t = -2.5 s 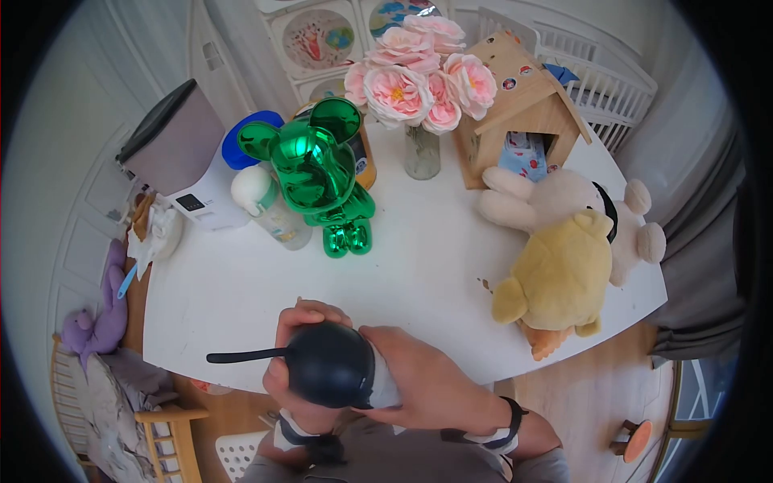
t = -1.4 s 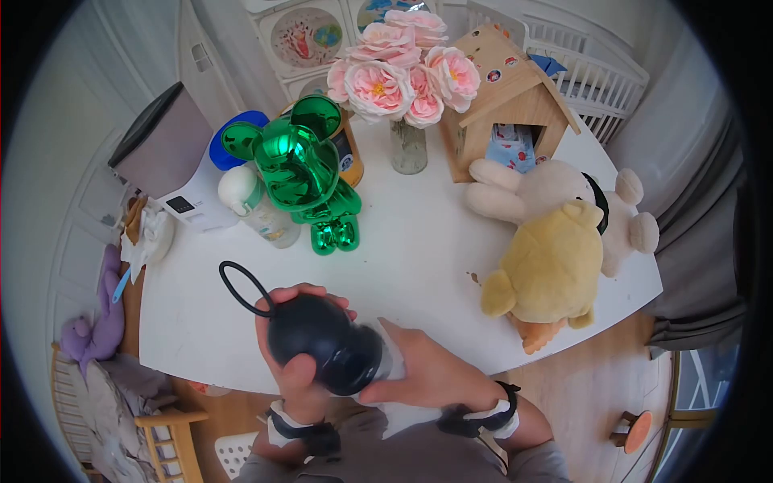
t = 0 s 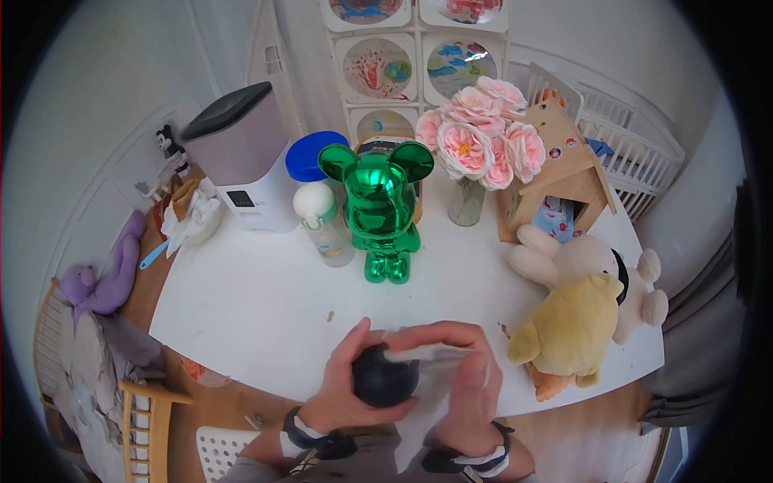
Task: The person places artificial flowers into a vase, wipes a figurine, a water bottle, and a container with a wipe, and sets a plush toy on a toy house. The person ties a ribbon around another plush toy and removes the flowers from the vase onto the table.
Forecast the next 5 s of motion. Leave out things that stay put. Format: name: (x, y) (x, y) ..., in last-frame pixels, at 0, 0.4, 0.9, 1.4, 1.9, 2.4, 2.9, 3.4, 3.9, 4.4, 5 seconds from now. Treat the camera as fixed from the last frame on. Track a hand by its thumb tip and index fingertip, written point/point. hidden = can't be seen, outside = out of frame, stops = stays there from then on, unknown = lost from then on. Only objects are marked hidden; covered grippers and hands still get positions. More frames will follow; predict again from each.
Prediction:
water bottle with black lid: (386, 377) (268, 272) (284, 223) (287, 219) stops
white wipe: (428, 392) (422, 398) (414, 403) (416, 400) (414, 405) (418, 406) (418, 402) (424, 376) (425, 384) (407, 363) (417, 363)
left hand: (409, 397)/(363, 319) (268, 249)/(237, 234) (282, 202)/(259, 193) (284, 206)/(269, 186) (292, 208)/(266, 189) (280, 223)/(252, 200) (331, 306)/(327, 271) (404, 375)/(402, 369) (402, 398)/(410, 373) (384, 352)/(388, 337) (360, 370)/(398, 370)
right hand: (478, 357)/(418, 334) (441, 362)/(425, 373) (428, 370)/(420, 374) (429, 373)/(422, 371) (428, 376)/(421, 376) (431, 375)/(425, 374) (433, 374)/(424, 374) (468, 349)/(431, 344) (458, 364)/(450, 356) (448, 365)/(445, 360) (458, 379)/(447, 369)

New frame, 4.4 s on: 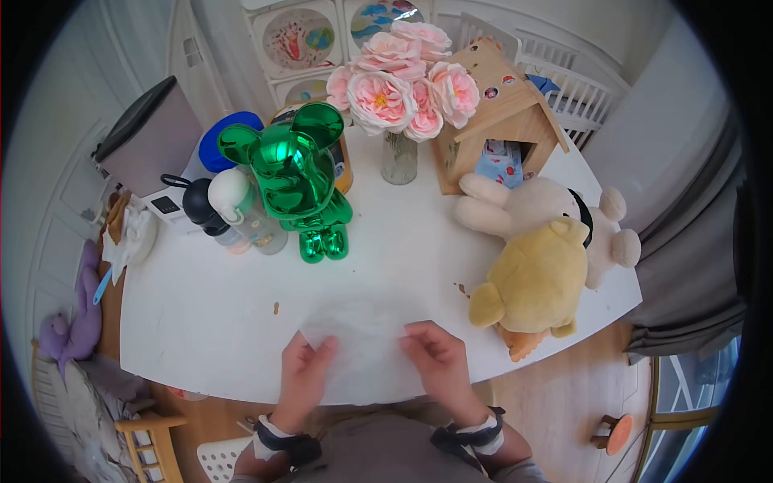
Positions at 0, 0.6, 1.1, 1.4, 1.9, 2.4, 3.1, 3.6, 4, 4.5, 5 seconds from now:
white wipe: (360, 348) (371, 345) (376, 333) (375, 349) (368, 360) (346, 363) (388, 363) (443, 272) (489, 184) (504, 160) (500, 161)
left hand: (332, 341)/(334, 323) (314, 363)/(351, 357) (354, 339)/(347, 326) (350, 343)/(341, 339) (352, 357)/(351, 357) (341, 346)/(350, 339) (361, 346)/(370, 341) (414, 262)/(417, 243) (473, 182)/(475, 186) (498, 156)/(498, 162) (501, 150)/(504, 157)
right hand: (406, 342)/(401, 336) (421, 354)/(405, 345) (407, 335)/(409, 311) (400, 339)/(402, 320) (389, 351)/(392, 342) (365, 390)/(361, 361) (421, 364)/(419, 353) (504, 351)/(497, 333) (482, 382)/(473, 377) stops

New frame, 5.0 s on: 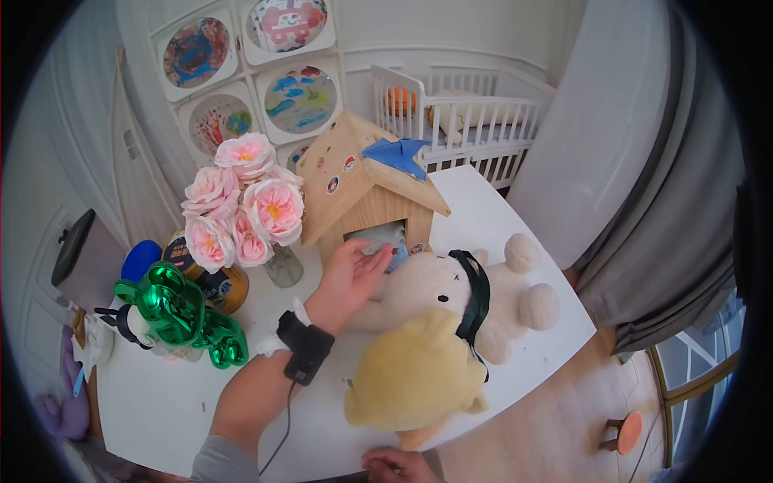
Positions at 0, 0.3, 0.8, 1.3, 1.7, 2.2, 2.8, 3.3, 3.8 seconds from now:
yellow plush dog: (414, 378) (414, 378) (415, 382) (341, 401) (317, 387) (334, 352) (335, 379) (324, 223) (357, 79)
left hand: (362, 240)/(371, 244) (342, 313)/(344, 292) (399, 404)/(383, 343) (280, 375)/(302, 362) (274, 424)/(249, 337) (312, 418)/(263, 287) (327, 438)/(298, 347) (249, 338)/(173, 148) (294, 113)/(283, 36)
right hand: (373, 464)/(367, 461) (401, 465)/(393, 461) (464, 412)/(474, 395) (393, 429)/(396, 404) (401, 439)/(397, 376) (448, 380)/(455, 303) (381, 479)/(397, 452) (449, 296)/(442, 229) (424, 113)/(440, 77)

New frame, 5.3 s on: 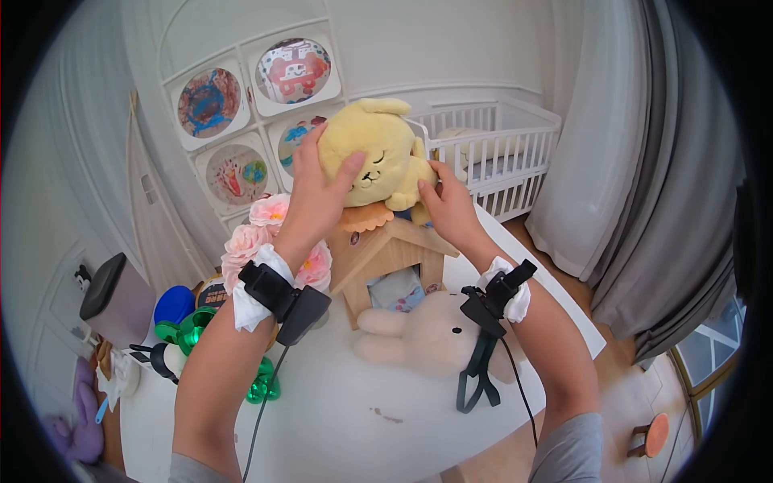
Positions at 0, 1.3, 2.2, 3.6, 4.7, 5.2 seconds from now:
yellow plush dog: (376, 161) (367, 171) (378, 168) (354, 171) stops
left hand: (361, 158)/(326, 129) (352, 188)/(327, 133) (362, 168)/(339, 128) (249, 143)/(244, 135) (302, 482)/(295, 466) (276, 471)/(280, 467)
right hand: (419, 185)/(425, 169) (425, 193)/(423, 179) (421, 192)/(422, 173) (439, 208)/(439, 177) (347, 460)/(342, 456) (353, 461)/(346, 452)

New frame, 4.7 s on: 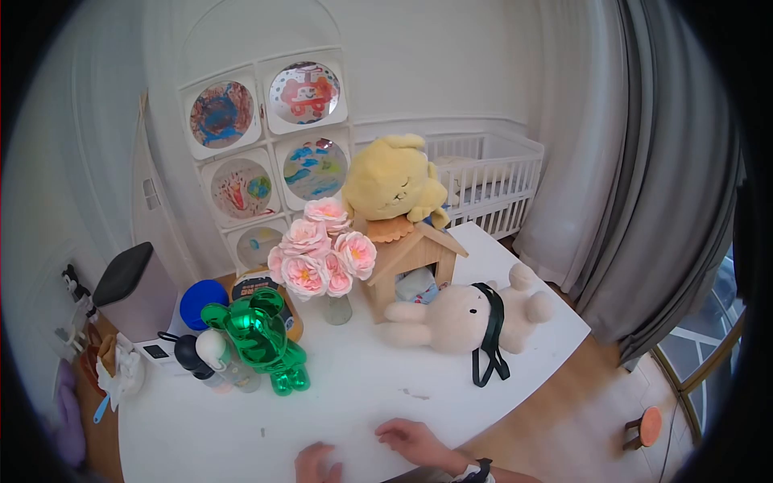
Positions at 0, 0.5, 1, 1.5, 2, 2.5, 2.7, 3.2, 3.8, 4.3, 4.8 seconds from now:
white plush bunny: (470, 319) (470, 319) (468, 318) (464, 334) (404, 378) (413, 395) (397, 403) (378, 408) stops
dark green ribbon: (494, 322) (494, 322) (491, 326) (487, 339) (437, 368) (429, 411) (410, 427) (385, 428) (388, 428) (372, 422) (368, 401)
left hand: (342, 465)/(337, 448) (313, 459)/(316, 454) (309, 461)/(309, 454) (314, 458)/(316, 453) (375, 432)/(373, 420) (393, 417)/(369, 394) (371, 429)/(343, 398) (340, 438)/(332, 418) (367, 441)/(364, 426) (354, 431)/(348, 420) (313, 420)/(297, 386)
right hand: (386, 436)/(379, 434) (395, 433)/(387, 426) (482, 300)/(483, 287) (468, 336)/(480, 308) (445, 342)/(431, 309) (455, 395)/(441, 386) (443, 405)/(428, 397) (428, 406)/(428, 394) (418, 412)/(402, 388) (402, 426)/(397, 411) (433, 394)/(430, 380)

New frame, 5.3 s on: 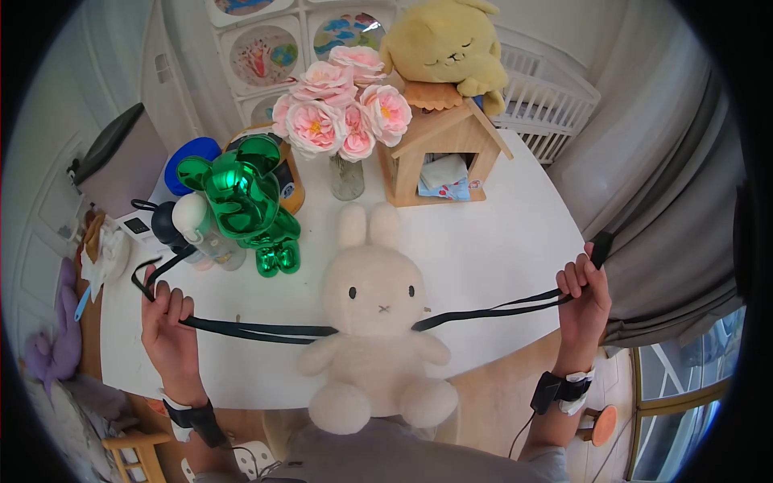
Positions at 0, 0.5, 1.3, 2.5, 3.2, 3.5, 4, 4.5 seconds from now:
left hand: (159, 296)/(155, 262) (214, 330)/(181, 296) (301, 346)/(303, 333) (291, 321)/(276, 346) (285, 333)/(288, 339) (279, 340)/(280, 351) (283, 341)/(280, 352) (250, 325)/(237, 346)
right hand: (590, 264)/(587, 246) (531, 295)/(532, 283) (430, 316)/(432, 314) (432, 318)/(431, 313) (433, 320)/(432, 315) (432, 320)/(431, 316) (434, 318)/(432, 314) (473, 308)/(471, 303)

